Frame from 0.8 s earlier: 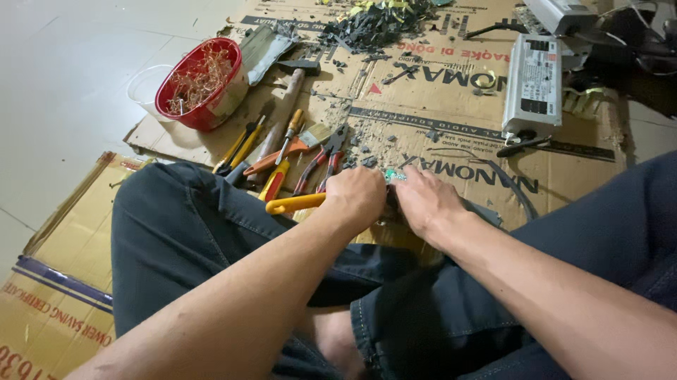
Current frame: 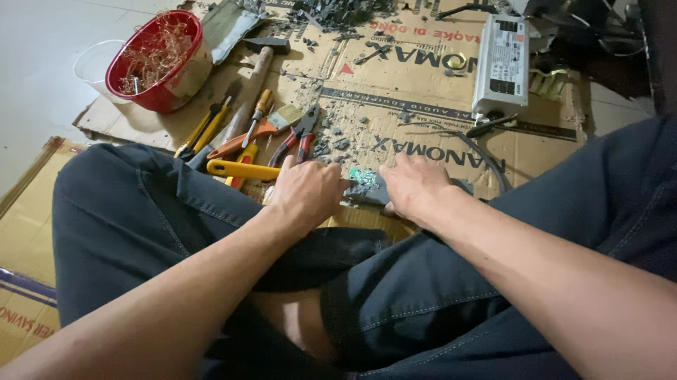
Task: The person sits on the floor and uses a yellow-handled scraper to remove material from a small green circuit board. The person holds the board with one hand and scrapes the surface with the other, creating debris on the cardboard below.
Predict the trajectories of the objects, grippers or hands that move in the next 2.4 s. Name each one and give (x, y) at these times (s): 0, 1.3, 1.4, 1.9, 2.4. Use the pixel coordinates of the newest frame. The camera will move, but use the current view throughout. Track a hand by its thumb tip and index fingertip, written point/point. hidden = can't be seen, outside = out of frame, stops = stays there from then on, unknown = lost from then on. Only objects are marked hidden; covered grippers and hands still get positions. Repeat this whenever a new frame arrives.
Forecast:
right hand: (388, 207)/(390, 178) (395, 201)/(387, 177) (393, 203)/(387, 175) (388, 205)/(382, 171) (393, 193)/(387, 179)

